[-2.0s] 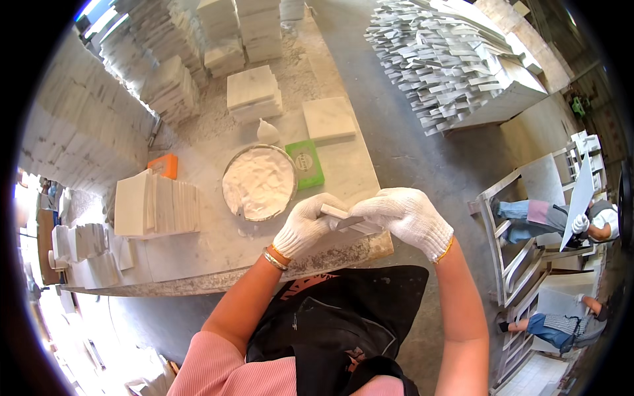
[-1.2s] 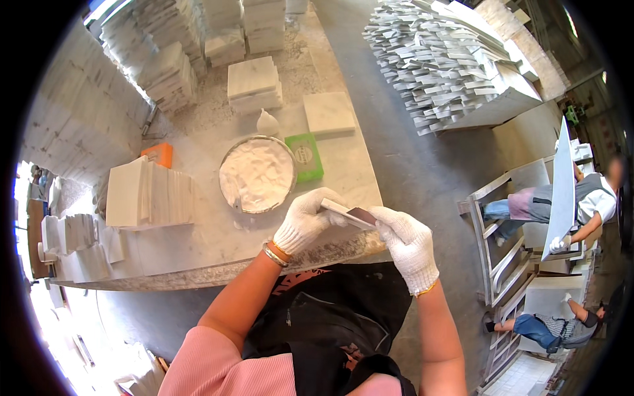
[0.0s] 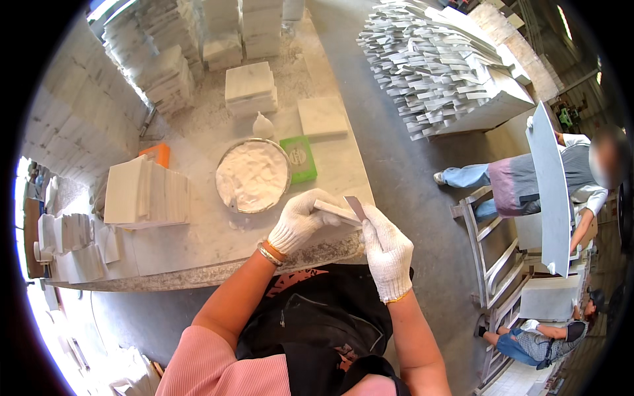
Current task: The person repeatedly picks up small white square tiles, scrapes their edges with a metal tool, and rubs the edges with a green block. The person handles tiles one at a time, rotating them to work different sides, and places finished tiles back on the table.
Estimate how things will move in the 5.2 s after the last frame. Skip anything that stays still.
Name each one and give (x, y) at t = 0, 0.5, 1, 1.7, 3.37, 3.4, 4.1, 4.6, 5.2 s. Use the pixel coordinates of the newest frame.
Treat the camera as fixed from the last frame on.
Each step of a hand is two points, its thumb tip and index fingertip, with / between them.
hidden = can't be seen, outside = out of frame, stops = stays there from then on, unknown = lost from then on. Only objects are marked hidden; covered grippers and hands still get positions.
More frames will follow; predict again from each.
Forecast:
white square marble tile: (338, 213) (333, 211) (333, 207) (342, 205) (350, 208) stops
flat metal scraper blade: (356, 208) (349, 209) (349, 209) (395, 227) (363, 228) (363, 228) (352, 221) (378, 219) (375, 223)
left hand: (334, 220)/(338, 208) (336, 222)/(340, 210) (335, 218)/(338, 208) (341, 196)/(336, 185) (343, 235)/(348, 194) (344, 235)/(349, 194) (342, 233)/(347, 189) (343, 235)/(347, 187) (339, 231)/(342, 186)
right hand: (366, 225)/(367, 209) (358, 227)/(360, 212) (360, 227)/(362, 208) (396, 248)/(405, 224) (375, 236)/(371, 223) (375, 235)/(372, 223) (363, 234)/(362, 221) (383, 230)/(387, 214) (385, 240)/(381, 228)

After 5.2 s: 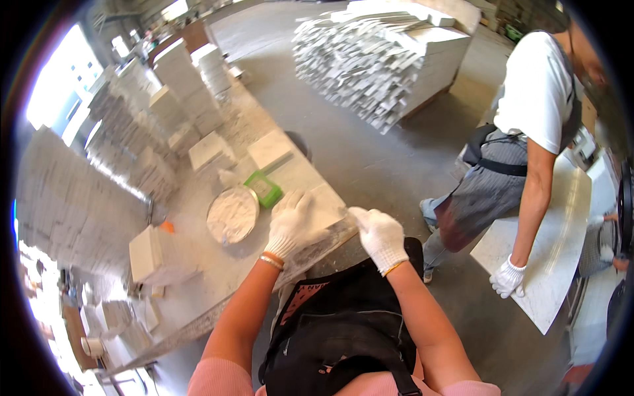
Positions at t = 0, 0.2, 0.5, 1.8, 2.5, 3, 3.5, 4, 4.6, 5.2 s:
white square marble tile: (322, 208) (313, 211) (310, 209) (340, 273) (314, 287) (280, 282) (268, 296) (271, 295) (283, 288) (306, 277)
flat metal scraper blade: (344, 211) (345, 220) (330, 216) (347, 270) (334, 244) (327, 252) (231, 227) (246, 220) stops
green rectangular block: (263, 189) (263, 189) (263, 189) (263, 189) (263, 189) (263, 189) (263, 189) (261, 187) (289, 203) (332, 261)
left hand: (322, 234)/(306, 196) (318, 233)/(301, 196) (315, 233)/(298, 195) (326, 278)/(349, 267) (306, 289)/(317, 274) (272, 287)/(282, 270) (258, 302)/(268, 281) (258, 297)/(263, 281) (273, 290)/(277, 273) (304, 280)/(307, 268)
right hand: (361, 221)/(352, 213) (350, 224)/(343, 216) (333, 219)/(324, 210) (364, 276)/(362, 271) (356, 257)/(350, 246) (354, 253)/(347, 245) (248, 225)/(253, 217) (267, 206)/(266, 187) (289, 219)/(297, 199) (335, 274)/(339, 238)

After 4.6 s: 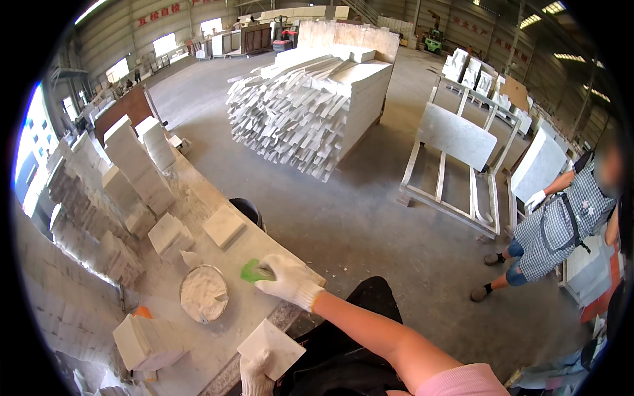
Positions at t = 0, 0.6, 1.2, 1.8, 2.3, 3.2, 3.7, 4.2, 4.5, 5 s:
white square marble tile: (271, 349) (291, 335) (292, 336) (294, 336) (289, 321) (280, 331) (270, 340) (279, 348) (304, 338) (296, 343)
green rectangular block: (257, 270) (311, 317) (328, 293) (305, 318) (302, 278) (309, 308) (304, 322) (304, 324) (330, 308) (309, 312)
left hand: (263, 353)/(262, 337) (290, 338)/(289, 327) unknown
right hand: (260, 286)/(264, 265) (317, 327)/(312, 294) (330, 292)/(323, 274) (315, 332)/(307, 295) (300, 295)/(300, 261) (308, 324)/(309, 289) (306, 338)/(303, 301) (305, 342)/(303, 303) (329, 325)/(333, 289) (312, 327)/(314, 289)

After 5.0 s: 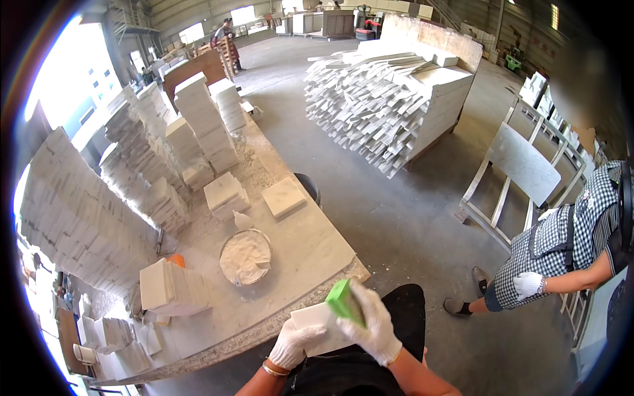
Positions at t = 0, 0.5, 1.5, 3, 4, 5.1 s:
white square marble tile: (321, 328) (329, 335) (333, 334) (324, 316) (318, 317) (334, 322)
green rectangular block: (346, 302) (366, 289) (366, 304) (357, 311) (358, 298) (363, 290)
right hand: (344, 317)/(357, 280) (361, 303)/(375, 272) (364, 324)/(374, 285) (356, 327)/(364, 288) (358, 307)/(357, 280) (361, 301)/(364, 271)

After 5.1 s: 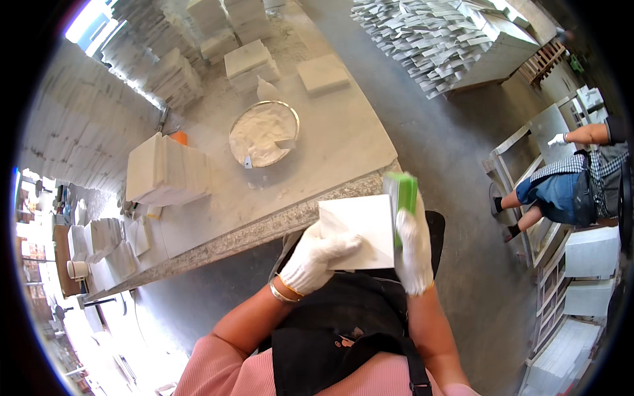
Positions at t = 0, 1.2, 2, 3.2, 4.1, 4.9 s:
white square marble tile: (358, 232) (347, 220) (319, 213) (354, 233) (366, 232) (348, 219)
green rectangular block: (400, 201) (389, 212) (338, 131) stops
left hand: (357, 238)/(359, 214) (348, 226)/(352, 207) (312, 213)/(322, 204) (305, 206)/(347, 216) (298, 207)/(320, 201) (320, 203)/(335, 198)
right hand: (397, 213)/(404, 179) (381, 237)/(403, 187) (338, 238)/(359, 179) (374, 252)/(385, 208) (392, 243)/(386, 226) (403, 248)/(397, 247)

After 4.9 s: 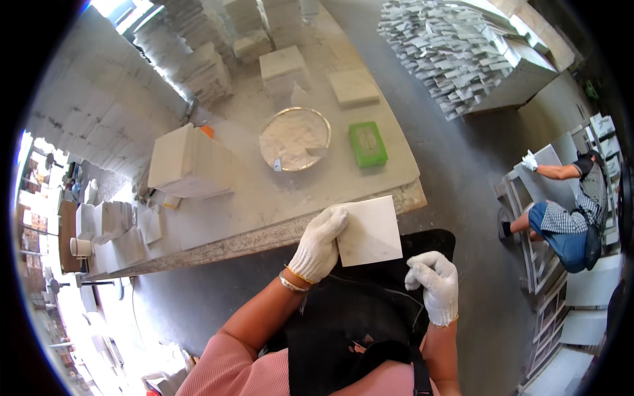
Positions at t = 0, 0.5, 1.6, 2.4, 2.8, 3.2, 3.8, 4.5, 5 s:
white square marble tile: (369, 231) (361, 229) (209, 64) (207, 61) (196, 60) stops
white square marble tile: (168, 156) (168, 156) (168, 156) (168, 156) (168, 156) (168, 156) (175, 164) (323, 222) (389, 243)
left hand: (343, 213)/(357, 210) (332, 214)/(352, 206) (194, 56)/(193, 55) (218, 53)/(212, 52) (207, 48)/(194, 53) (198, 147)/(180, 125) (194, 144)/(177, 130) (342, 230)/(324, 168) (374, 238)/(379, 218)
right hand: (417, 263)/(410, 262) (394, 246)/(381, 238) (354, 223)/(347, 232) (351, 226)/(344, 231) (351, 226)/(346, 231) (345, 224)/(337, 226) (363, 237)/(354, 231) (348, 265)/(344, 214) (402, 256)/(391, 236)

